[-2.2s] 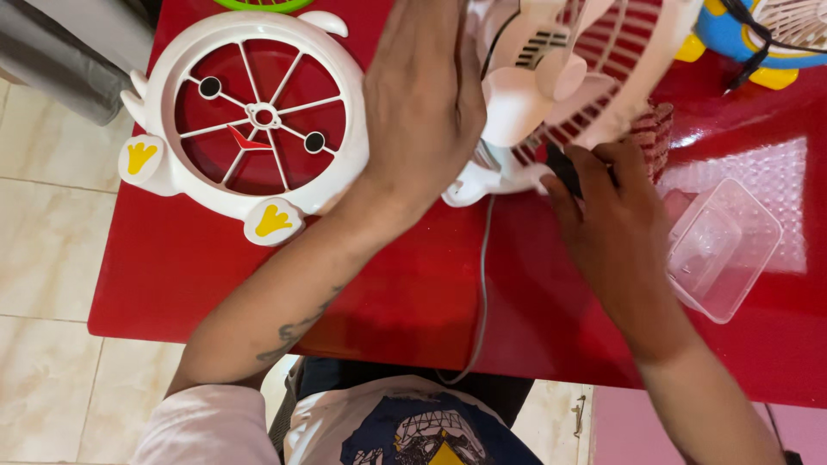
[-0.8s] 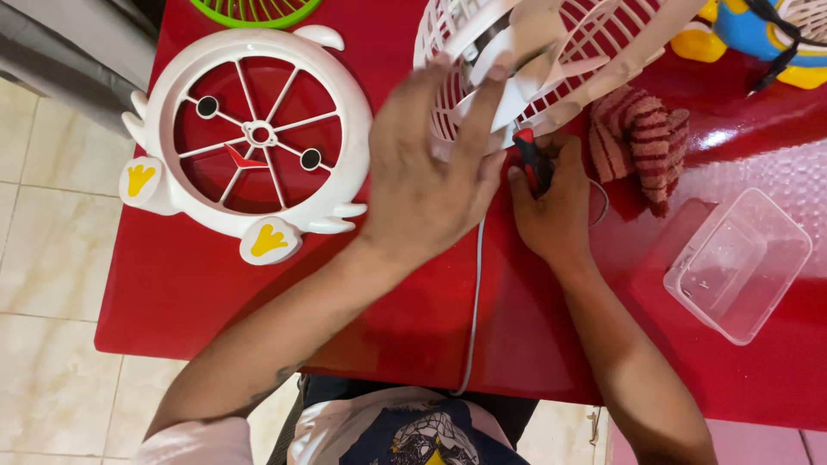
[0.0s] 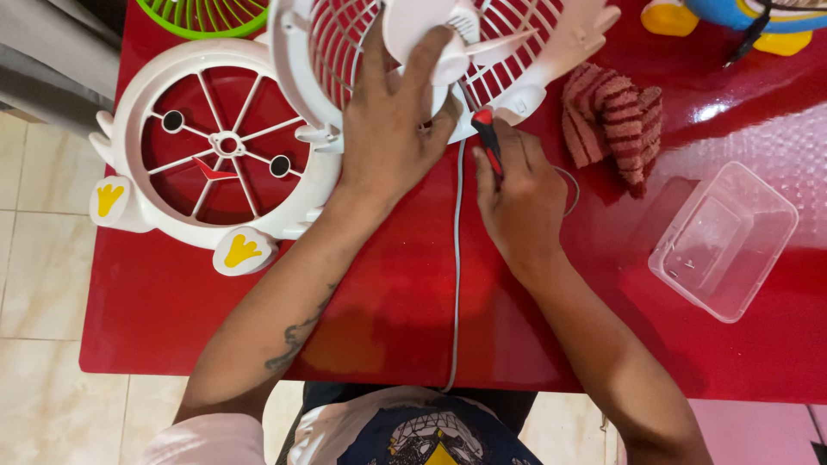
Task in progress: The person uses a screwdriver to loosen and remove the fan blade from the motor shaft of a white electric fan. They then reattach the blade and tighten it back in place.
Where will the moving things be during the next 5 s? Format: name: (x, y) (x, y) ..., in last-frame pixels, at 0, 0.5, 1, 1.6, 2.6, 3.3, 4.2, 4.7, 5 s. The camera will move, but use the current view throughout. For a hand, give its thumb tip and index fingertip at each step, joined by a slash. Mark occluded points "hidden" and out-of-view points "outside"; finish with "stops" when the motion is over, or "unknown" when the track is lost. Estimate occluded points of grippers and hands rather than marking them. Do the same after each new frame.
white electric fan with blade and rear grille: (437, 45) (405, 35) (433, 98) (446, 110) (446, 102) (449, 105) (435, 100) (432, 116) (421, 129)
red and black screwdriver: (487, 134) (479, 130) (508, 193) (514, 157) (625, 103) (608, 98) (590, 137) (589, 104) (572, 136)
left hand: (448, 108)/(439, 33) (419, 123)/(416, 34) (443, 157)/(478, 71) (445, 172)/(473, 48) (422, 131)/(440, 60) (421, 123)/(430, 42) (411, 123)/(437, 39) (400, 132)/(424, 77) (388, 146)/(421, 97)
right hand: (479, 150)/(498, 121) (471, 146)/(488, 113) (486, 219)/(499, 176) (506, 182)/(508, 131) (615, 49)/(655, 35) (566, 115)/(598, 102) (550, 156)/(600, 88) (544, 125)/(568, 48) (545, 151)/(569, 46)

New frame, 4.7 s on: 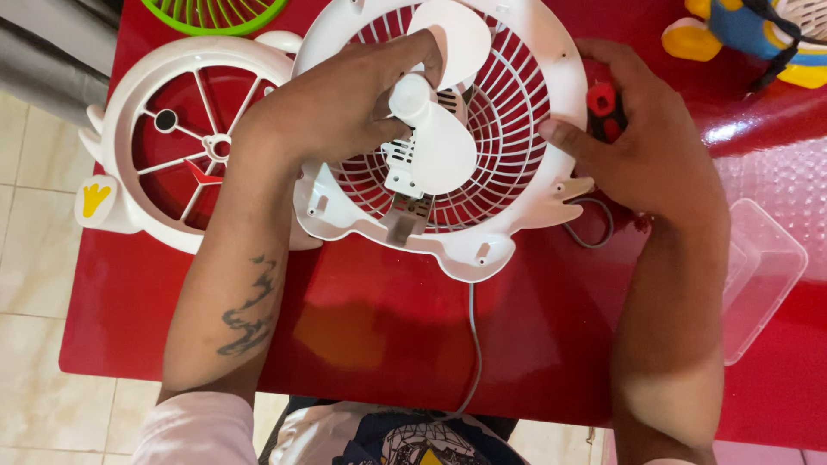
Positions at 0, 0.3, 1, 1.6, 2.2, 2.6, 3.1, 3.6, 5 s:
white electric fan with blade and rear grille: (442, 119) (430, 132) (430, 134) (431, 135) (438, 142) (444, 143) (443, 155) (453, 158) (436, 153)
red and black screwdriver: (603, 114) (585, 145) (580, 138) (576, 152) (669, 122) (522, 170) (545, 143) (551, 207) (562, 177)
left hand: (408, 134)/(436, 79) (396, 148)/(431, 99) (395, 154)/(431, 103) (405, 159)/(435, 109) (416, 175)/(464, 88) (432, 209)/(450, 85) (375, 187)/(451, 108) (374, 157)/(466, 115) (418, 218)/(450, 139)
right hand: (556, 133)/(585, 55) (557, 159)/(586, 53) (554, 151)/(566, 61) (555, 163)/(569, 64) (597, 126)/(625, 74) (464, 221)/(479, 146) (511, 155)/(513, 122) (487, 240)/(506, 198) (494, 207)/(505, 144)

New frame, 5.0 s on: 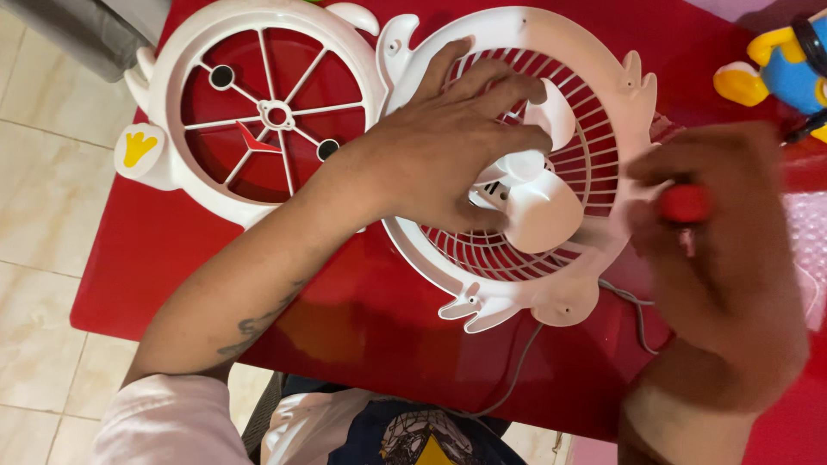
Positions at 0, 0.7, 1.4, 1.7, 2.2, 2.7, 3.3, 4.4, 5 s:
red and black screwdriver: (685, 214) (605, 194) (580, 199) (575, 201) (565, 195) (569, 179) stops
left hand: (483, 225)/(538, 150) (480, 172)/(548, 149) (495, 185)/(551, 177) (472, 206)/(551, 187) (480, 183)/(532, 182) (484, 223)/(570, 129) (469, 214)/(549, 139) (481, 209)/(560, 162) (466, 209)/(575, 138)
right hand: (596, 231)/(623, 169) (590, 220)/(646, 172) (535, 210)/(613, 173) (547, 213)/(584, 161) (571, 180)/(625, 159) (563, 195)/(608, 158) (567, 200)/(615, 172) (570, 206)/(583, 154) (567, 213)/(566, 161)

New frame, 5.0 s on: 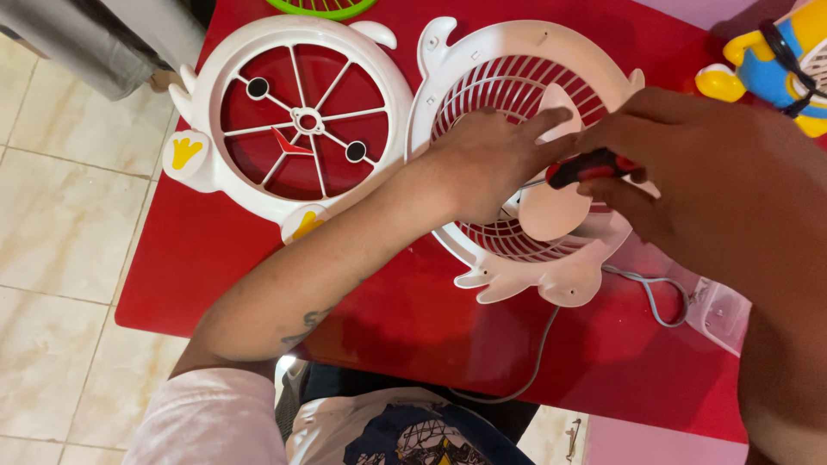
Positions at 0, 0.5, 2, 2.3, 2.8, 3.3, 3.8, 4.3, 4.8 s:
red and black screwdriver: (584, 168) (577, 178) (584, 174) (572, 172) (575, 175) (573, 169) (565, 169) (567, 168) (569, 180)
left hand: (485, 204)/(582, 134) (499, 215)/(581, 129) (492, 183)/(569, 99) (494, 180)/(568, 105) (492, 180)/(566, 121) (492, 177)/(568, 113) (501, 178)/(574, 136) (492, 173)/(563, 141) (487, 173)/(554, 146)
right hand: (585, 195)/(581, 150) (589, 202)/(573, 144) (584, 202)/(585, 154) (576, 195)/(577, 177) (588, 202)/(585, 169) (566, 208)/(567, 138) (577, 192)/(589, 154) (587, 192)/(577, 152) (583, 212)/(563, 169)

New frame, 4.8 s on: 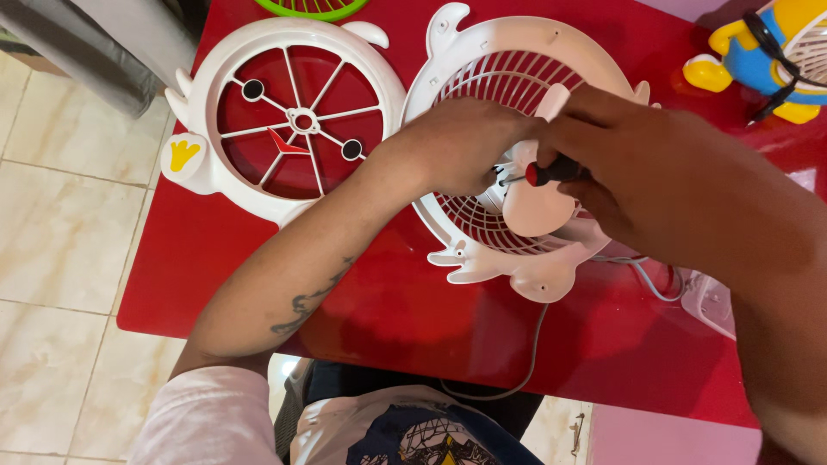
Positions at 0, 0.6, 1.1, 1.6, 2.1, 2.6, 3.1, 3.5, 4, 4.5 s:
left hand: (478, 168)/(543, 139) (477, 167)/(545, 134) (480, 175)/(544, 131) (478, 170)/(543, 132) (482, 167)/(544, 122) (481, 178)/(543, 141) (476, 173)/(546, 135) (482, 181)/(549, 140) (478, 184)/(553, 142) (486, 190)/(555, 132)
right hand: (571, 201)/(549, 159) (562, 188)/(561, 147) (560, 181)/(573, 154) (560, 193)/(540, 142) (549, 182)/(546, 136) (566, 196)/(557, 153) (555, 192)/(546, 134) (578, 205)/(546, 135) (566, 193)/(574, 157) (583, 206)/(552, 145)

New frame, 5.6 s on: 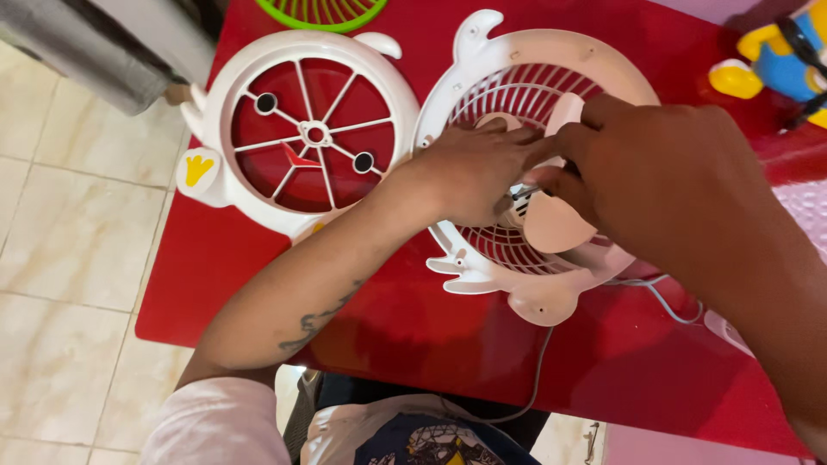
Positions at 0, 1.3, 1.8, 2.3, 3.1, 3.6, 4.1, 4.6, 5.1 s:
white electric fan with blade and rear grille: (538, 165) (538, 169) (539, 169) (539, 164) (537, 167) (539, 171) (572, 210) (573, 202) (573, 197)
red and black screwdriver: (566, 173) (564, 190) (561, 186) (575, 170) (685, 178) (661, 171) (650, 210) (662, 218) (668, 196)
left hand: (501, 213)/(562, 142) (497, 211)/(563, 148) (496, 216)/(565, 150) (500, 224)/(572, 143) (557, 248)/(579, 163) (578, 265)/(574, 142) (546, 267)/(608, 187) (580, 265)/(610, 180) (623, 212)/(667, 159)
right hand: (552, 188)/(568, 154) (587, 224)/(570, 178) (570, 211)/(590, 170) (555, 196)/(577, 167) (660, 194)/(708, 147) (641, 190)/(688, 142) (639, 242)/(654, 185) (640, 240)/(659, 202) (619, 219)/(669, 169)

